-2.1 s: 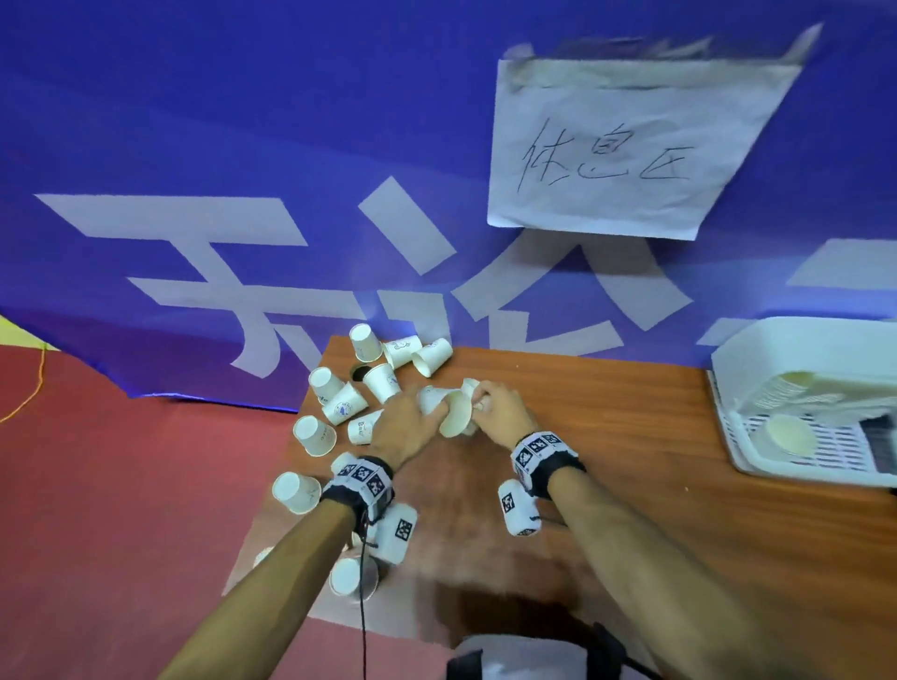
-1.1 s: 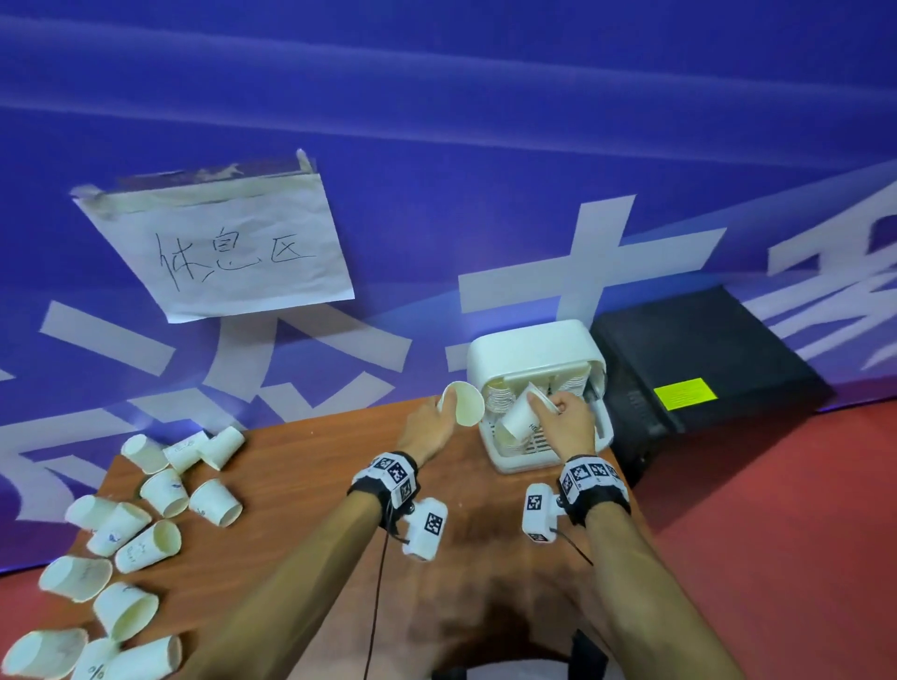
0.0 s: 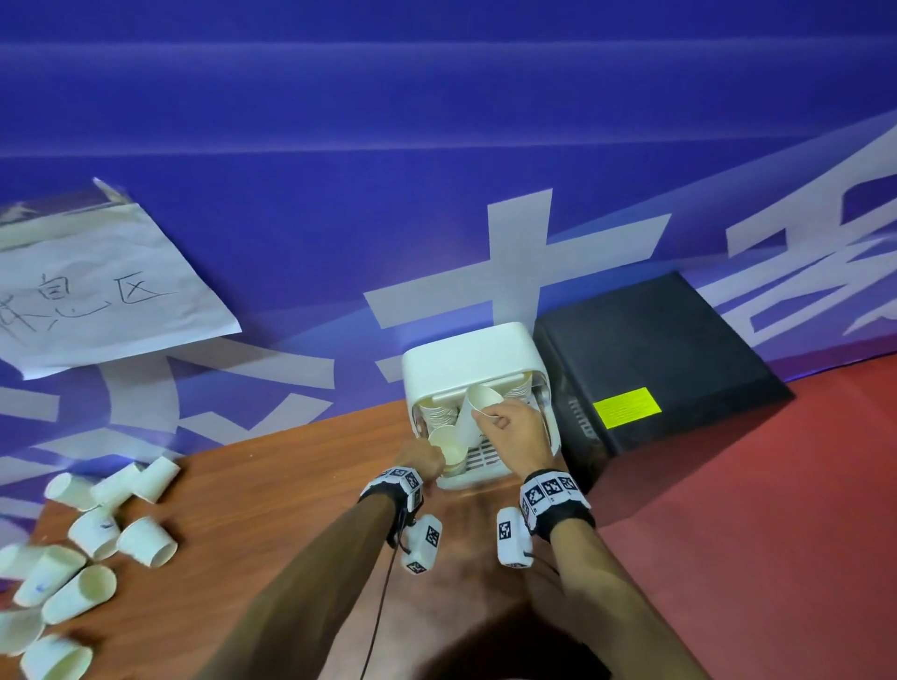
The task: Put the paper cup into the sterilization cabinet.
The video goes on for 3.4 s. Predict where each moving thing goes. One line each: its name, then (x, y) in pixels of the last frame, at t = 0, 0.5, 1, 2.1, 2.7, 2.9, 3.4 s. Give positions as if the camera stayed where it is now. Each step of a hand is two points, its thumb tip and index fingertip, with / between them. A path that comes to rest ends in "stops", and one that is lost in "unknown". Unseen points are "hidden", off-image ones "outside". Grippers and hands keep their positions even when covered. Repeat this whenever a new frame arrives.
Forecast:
white paper cup: (478, 414) (462, 424) (442, 445) hidden (416, 458) (416, 458) hidden
left hand: (433, 453)/(429, 475) (430, 462)/(429, 484) (427, 468)/(428, 486) (376, 490)/(373, 499) outside outside outside
right hand: (477, 414)/(484, 429) (450, 442)/(462, 451) (436, 470)/(452, 476) (372, 467)/(383, 475) (99, 649)/(121, 642) outside outside

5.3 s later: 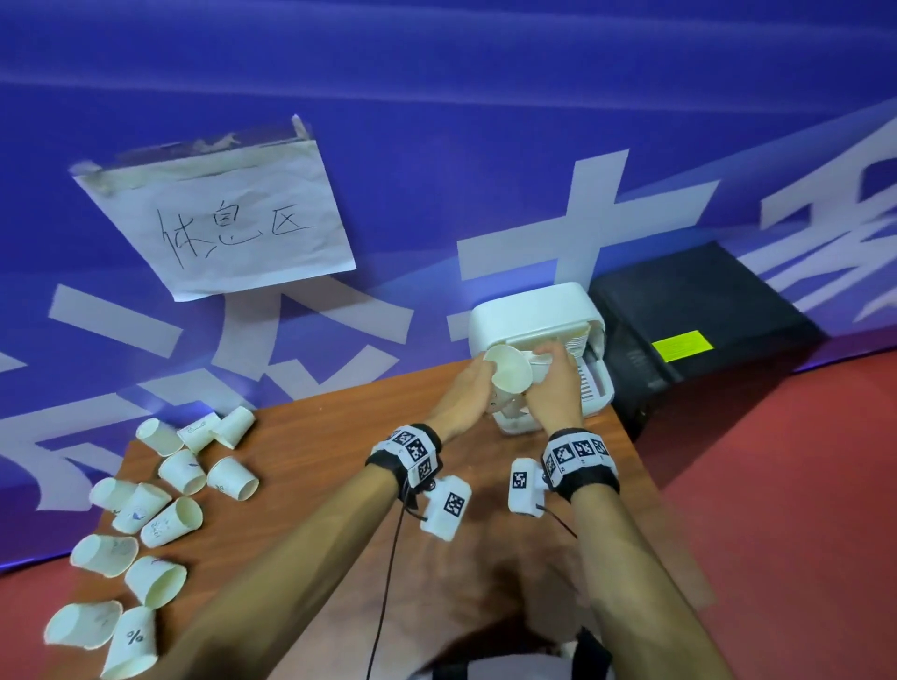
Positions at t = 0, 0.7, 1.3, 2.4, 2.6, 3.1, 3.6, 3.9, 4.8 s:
white paper cup: (509, 373) (497, 352) (511, 372) hidden hidden hidden hidden hidden hidden
white paper cup: (540, 367) (556, 349) (553, 351) (523, 372) (512, 380) (512, 387) stops
left hand: (488, 361)/(506, 362) (476, 354)/(481, 377) (496, 373)/(493, 399) (503, 369)/(498, 378) (505, 384)/(499, 375) (493, 405)/(503, 366) (473, 384)/(474, 374) (372, 403)/(376, 403) (113, 670)/(123, 610)
right hand: (525, 386)/(531, 356) (570, 322)/(573, 346) (558, 342)/(568, 352) (511, 386)/(530, 374) (509, 398)/(520, 386) (516, 393)/(520, 379) (510, 350)/(511, 357) (399, 366)/(404, 371) (193, 540)/(203, 527)

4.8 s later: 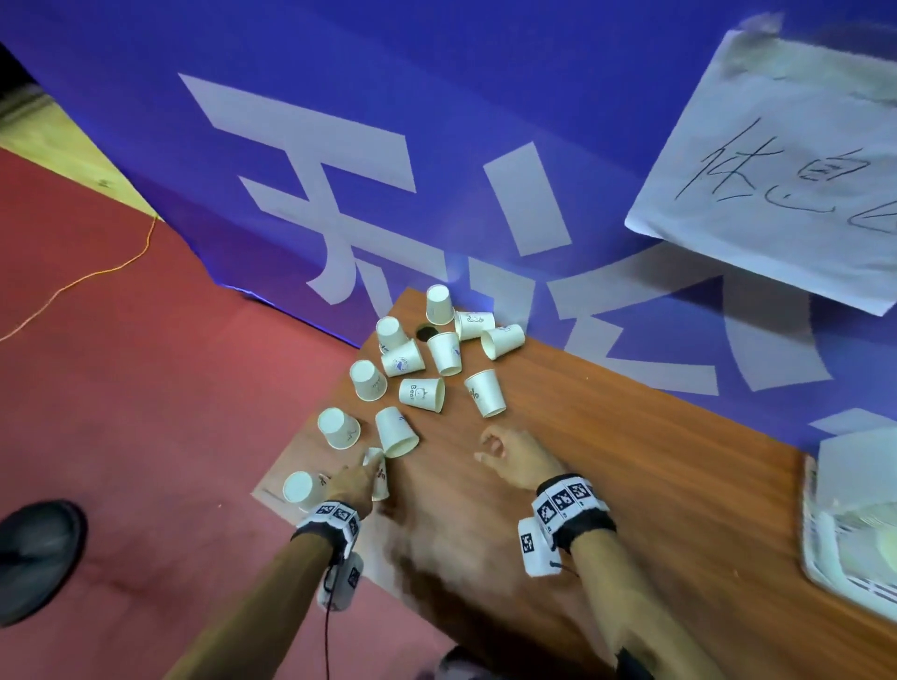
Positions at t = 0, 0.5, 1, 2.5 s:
white paper cup with percent mark: (376, 474) (413, 487) (415, 503) outside
white paper cup: (485, 393) (479, 392) (504, 446) outside
left hand: (360, 496)/(378, 449) (412, 493)/(411, 459) (416, 494)/(412, 470) outside
right hand: (477, 456)/(483, 445) (476, 402)/(475, 370) (501, 442)/(509, 427) outside

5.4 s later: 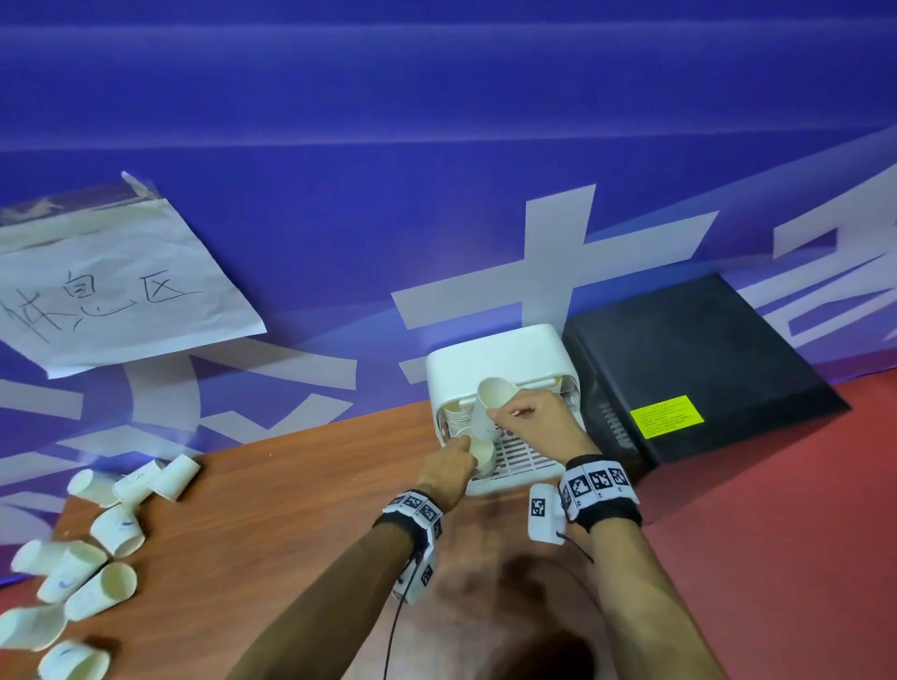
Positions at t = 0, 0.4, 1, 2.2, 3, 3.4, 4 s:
white paper cup: (491, 404) (468, 428) (479, 439) (472, 458) (465, 451) stops
left hand: (470, 471)/(467, 468) (446, 482)/(477, 449) (449, 475)/(461, 423) (452, 479)/(461, 441) (131, 546)/(120, 546) (22, 678)/(22, 679) outside/(61, 639)
right hand: (491, 413)/(496, 423) (477, 432)/(478, 437) (483, 460)/(485, 465) (477, 444)/(477, 443) (170, 499)/(189, 494) (12, 601)/(29, 592) (8, 608)/(26, 600)

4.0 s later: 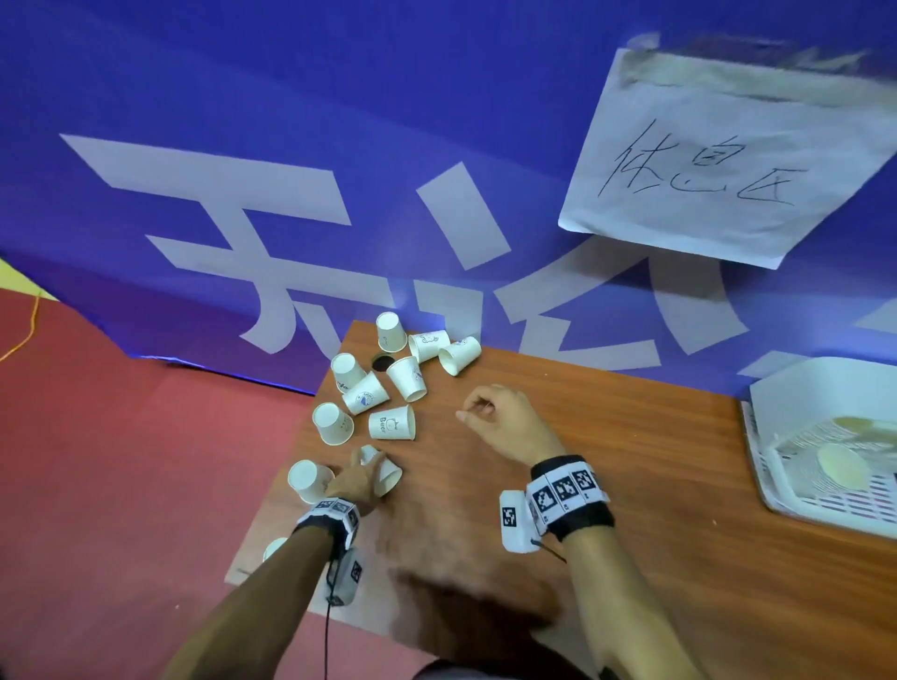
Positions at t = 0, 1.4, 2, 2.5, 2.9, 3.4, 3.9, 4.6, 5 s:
white paper cup: (380, 471) (458, 407) (653, 437) outside outside outside outside outside outside
white paper cup with lettering: (392, 422) (503, 396) (661, 439) (863, 519) outside outside outside outside outside
left hand: (377, 491)/(381, 448) (456, 401)/(445, 409) (637, 429)/(625, 426) (892, 504)/(837, 500) (829, 505)/(834, 537) (839, 457)/(832, 475) (856, 460)/(853, 466) (854, 458)/(826, 427) (845, 462)/(824, 496)
right hand: (460, 413)/(467, 413) (506, 400)/(505, 400) (685, 436)/(704, 454) outside outside outside outside outside outside

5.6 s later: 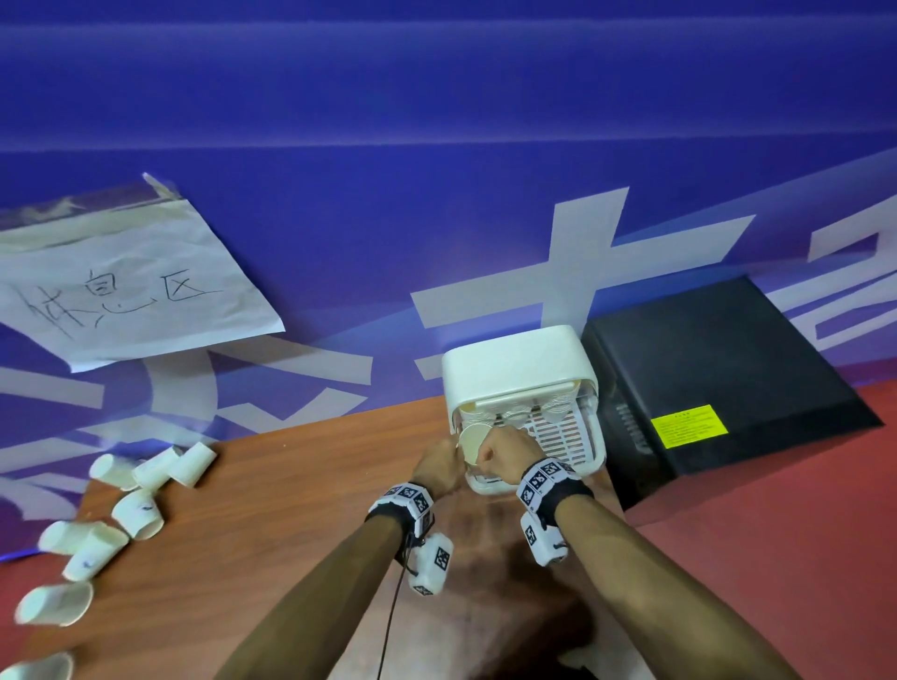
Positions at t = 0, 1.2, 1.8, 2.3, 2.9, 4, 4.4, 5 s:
white paper cup: outside outside outside outside (76, 608) (264, 497) (434, 507) (545, 498)
white paper cup: (39, 669) (39, 669) (39, 669) (39, 669) (39, 669) (225, 582) (419, 625) (481, 566)
left hand: (463, 447)/(463, 467) (291, 515)/(299, 523) outside/(16, 674) outside (16, 604)/(40, 637) (198, 582)/(200, 540) (372, 654)/(365, 572) (459, 587)/(486, 529)
right hand: (480, 471)/(498, 479) (326, 478)/(337, 482) (43, 584)/(55, 582) (2, 628)/(11, 621) (27, 664)/(44, 610) (218, 520)/(265, 492) (399, 520)/(440, 506) (524, 511)/(555, 486)

